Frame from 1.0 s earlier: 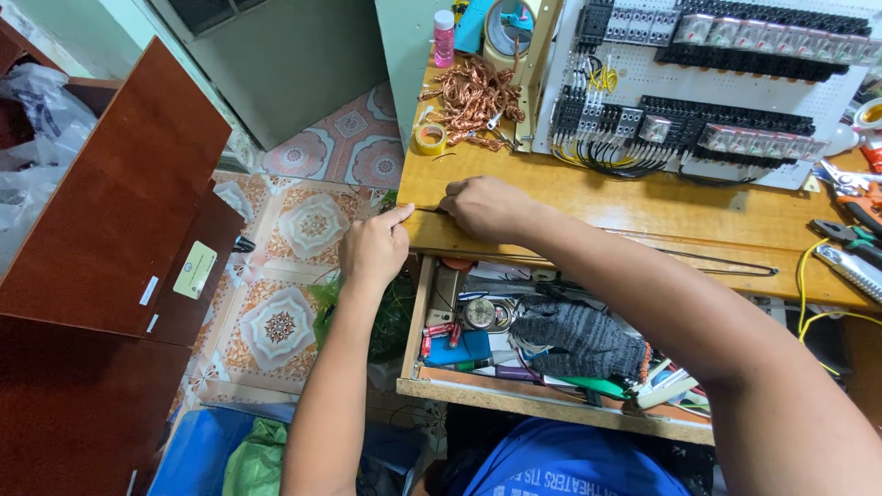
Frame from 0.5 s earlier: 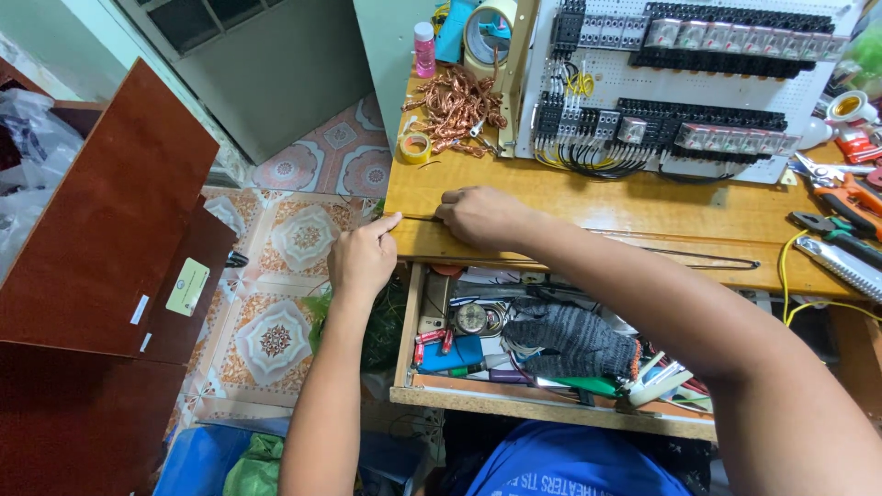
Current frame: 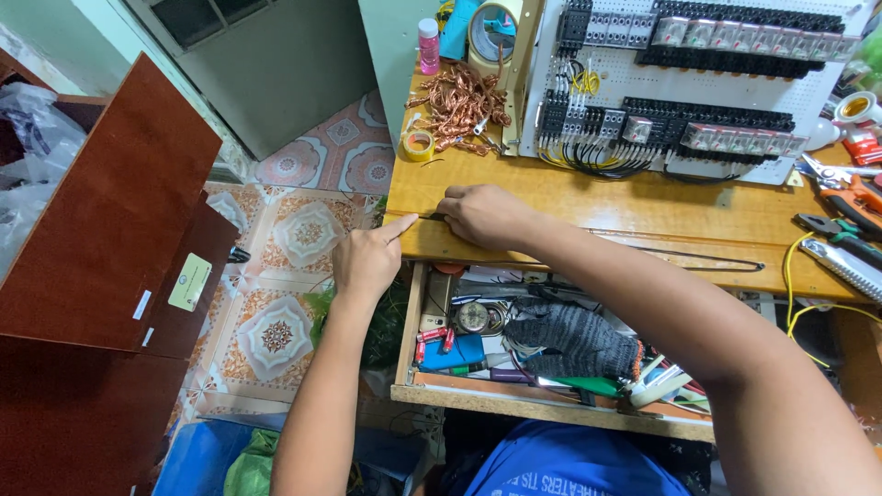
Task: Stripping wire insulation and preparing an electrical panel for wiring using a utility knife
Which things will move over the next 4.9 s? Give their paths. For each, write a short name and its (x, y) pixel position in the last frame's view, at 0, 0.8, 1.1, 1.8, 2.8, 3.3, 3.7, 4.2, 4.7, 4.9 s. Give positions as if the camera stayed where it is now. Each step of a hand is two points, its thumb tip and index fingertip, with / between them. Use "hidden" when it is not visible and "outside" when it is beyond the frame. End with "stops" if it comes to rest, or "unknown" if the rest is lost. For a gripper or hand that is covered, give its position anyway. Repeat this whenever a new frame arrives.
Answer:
thin black wire: (650, 249) (643, 249) (647, 249) (636, 248) (647, 250) (652, 250) (659, 251) (672, 253) (662, 251) (571, 239)
loose utility knife blade: (433, 216) (434, 215) (434, 216) (432, 217) (433, 216) (433, 216) (434, 217) (440, 219) (454, 217) (492, 182)
right hand: (448, 221)/(448, 215) (448, 221)/(452, 217) (449, 223)/(454, 219) (449, 220)/(449, 217) (447, 222)/(453, 219) (449, 222)/(453, 219) (452, 222)/(458, 220) (459, 220)/(467, 223) (466, 223)/(471, 216) (505, 191)/(498, 174)

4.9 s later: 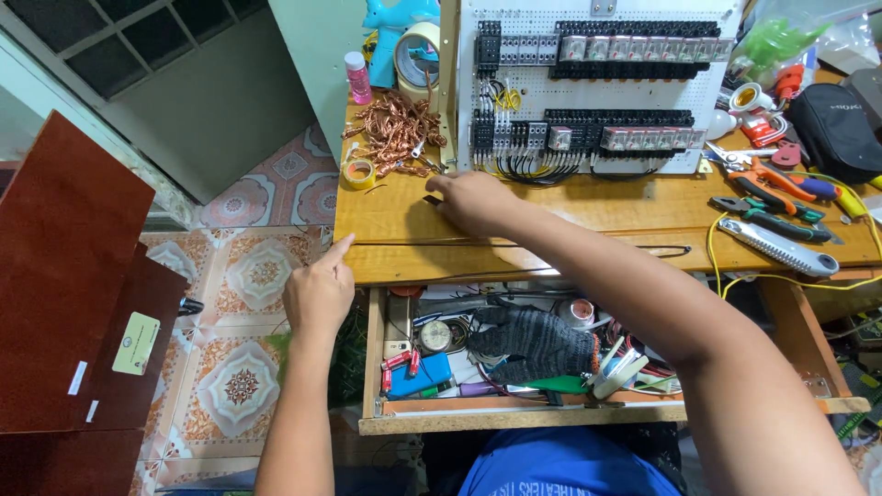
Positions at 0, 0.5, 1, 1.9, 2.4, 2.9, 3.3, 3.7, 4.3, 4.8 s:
thin black wire: (513, 245) (514, 249) (511, 249) (511, 248) (515, 247) (523, 246) (500, 263) (523, 239) (529, 238) (476, 256)
loose utility knife blade: (433, 200) (457, 211) stops
left hand: (333, 270)/(351, 242) (330, 264)/(344, 241) (333, 247)/(335, 236) (326, 245)/(329, 239) (326, 247)/(320, 233) (341, 254)/(337, 238) (352, 249)/(350, 249) (343, 235)/(340, 243) (347, 249)/(355, 246) (346, 242)/(353, 236)
right hand: (445, 207)/(436, 191) (360, 259)/(364, 243) (354, 241)/(360, 231) (338, 247)/(332, 233) (333, 245)/(317, 237) (355, 267)/(352, 241) (523, 283)/(515, 261) (629, 268)/(622, 257) (698, 253)/(713, 227) (690, 376)/(646, 371)

